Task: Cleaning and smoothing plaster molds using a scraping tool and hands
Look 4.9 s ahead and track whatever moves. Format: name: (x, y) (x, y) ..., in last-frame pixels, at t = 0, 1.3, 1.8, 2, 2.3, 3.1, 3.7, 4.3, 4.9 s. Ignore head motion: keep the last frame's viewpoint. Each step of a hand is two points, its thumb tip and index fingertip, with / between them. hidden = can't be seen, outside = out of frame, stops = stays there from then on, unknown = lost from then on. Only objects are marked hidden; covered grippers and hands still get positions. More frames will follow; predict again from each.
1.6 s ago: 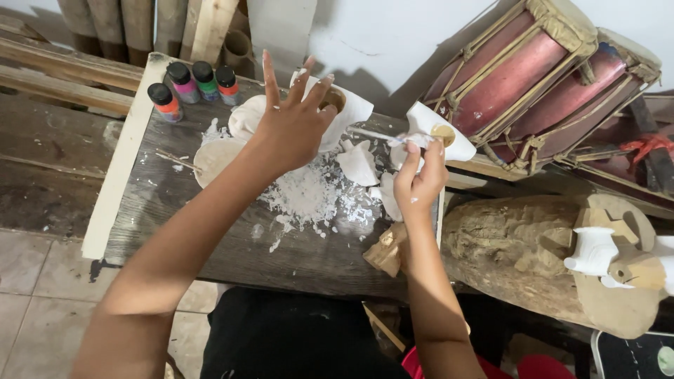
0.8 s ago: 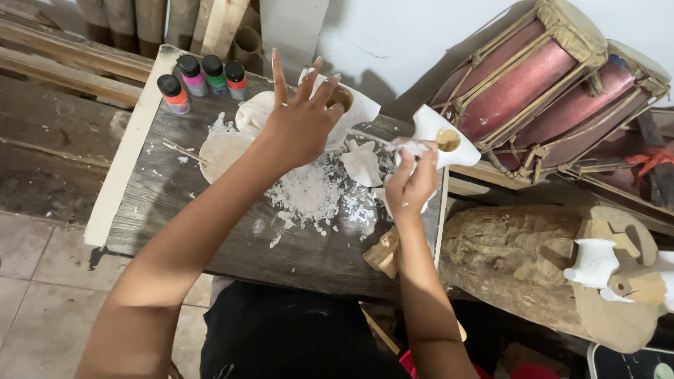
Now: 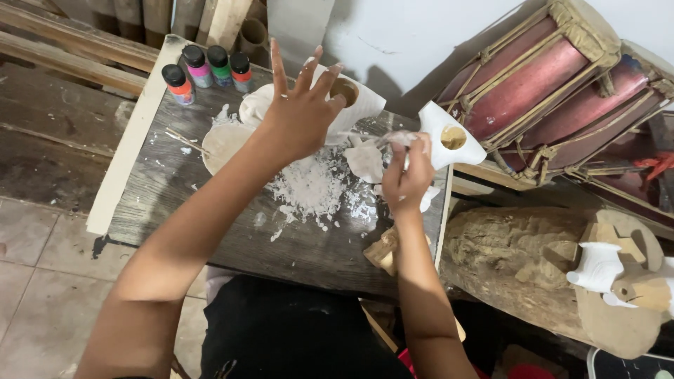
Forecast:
thin plaster-covered scraping tool: (379, 138) (388, 154) (288, 163) (253, 162) (235, 154) (235, 160) (238, 148) (238, 152) (334, 158)
left hand: (315, 119)/(328, 113) (239, 63)/(257, 31) (209, 58)/(235, 39) (221, 70)/(235, 48) (232, 66)/(232, 47) (243, 73)/(237, 60) (226, 63)/(223, 50) (225, 76)/(208, 62) (203, 55)/(210, 67)
right hand: (396, 141)/(387, 139) (422, 173)/(416, 172) (284, 169)/(285, 174) (258, 167)/(265, 174) (233, 156)/(237, 160) (234, 164)/(236, 167) (241, 152)/(249, 160) (229, 159)/(233, 163) (367, 166)/(354, 165)

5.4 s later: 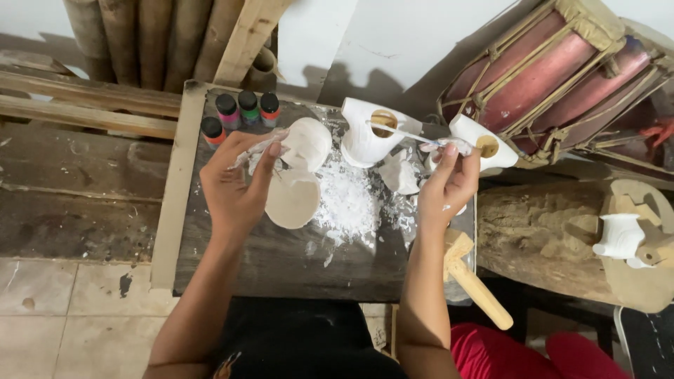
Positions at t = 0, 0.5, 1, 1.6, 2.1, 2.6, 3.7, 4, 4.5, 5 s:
thin plaster-covered scraping tool: (413, 136) (418, 163) (418, 122) (416, 158) (409, 134) (412, 169) (425, 160) (408, 171) (414, 146) (394, 178)
left hand: (278, 144)/(279, 140) (285, 141)/(283, 134) (285, 157)/(284, 153) (300, 169)/(301, 161) (320, 190)/(327, 182) (333, 199)/(338, 195) (334, 208)/(340, 204) (329, 207)/(335, 206) (330, 212)/(334, 209) (317, 214)/(325, 210)
right hand: (455, 149)/(445, 150) (456, 174)/(446, 175) (455, 129)/(443, 133) (447, 164)/(436, 170) (447, 141)/(437, 147) (445, 177)/(434, 182) (455, 168)/(446, 174) (434, 180)/(425, 185) (444, 159)/(435, 161) (418, 192)/(410, 197)

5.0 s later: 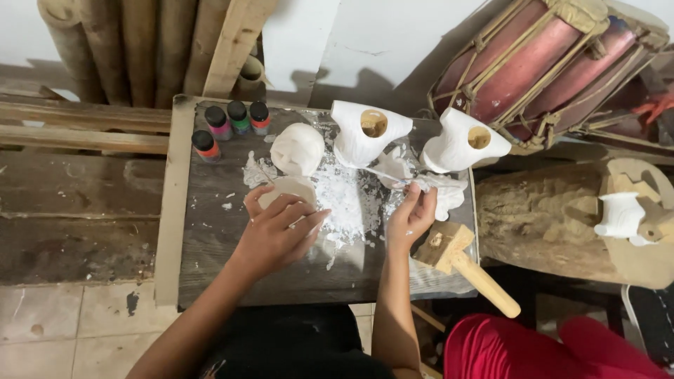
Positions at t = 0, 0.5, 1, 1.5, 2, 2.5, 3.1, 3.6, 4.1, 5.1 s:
thin plaster-covered scraping tool: (392, 178) (409, 124) (404, 164) (403, 163) (395, 182) (402, 178) (398, 182) (408, 155) (404, 153) (399, 168)
left hand: (316, 221)/(324, 217) (308, 226)/(319, 224) (305, 226)/(322, 221) (298, 226)/(319, 214) (295, 224)/(315, 214) (294, 226)/(315, 215) (299, 233)/(316, 222) (297, 235)/(312, 225) (290, 234)/(306, 228) (296, 232)/(311, 226)
right hand: (417, 190)/(409, 195) (442, 135)/(432, 137) (432, 173)/(424, 176) (436, 173)/(428, 173) (422, 196)/(417, 196) (433, 193)/(429, 194) (424, 194)/(417, 197) (445, 168)/(435, 167) (434, 164)/(429, 162) (433, 178)/(426, 181)

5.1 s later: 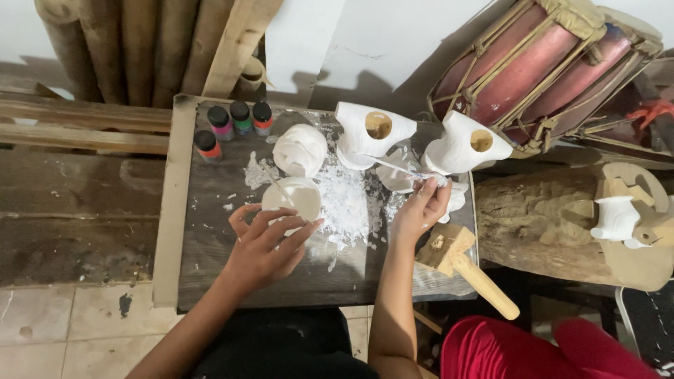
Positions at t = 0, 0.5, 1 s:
thin plaster-covered scraping tool: (402, 169) (403, 177) (418, 162)
left hand: (300, 233)/(316, 227) (314, 233)/(330, 222) (328, 236)/(345, 223)
right hand: (437, 179)/(429, 183) (428, 184)/(421, 190) (452, 169)/(446, 169)

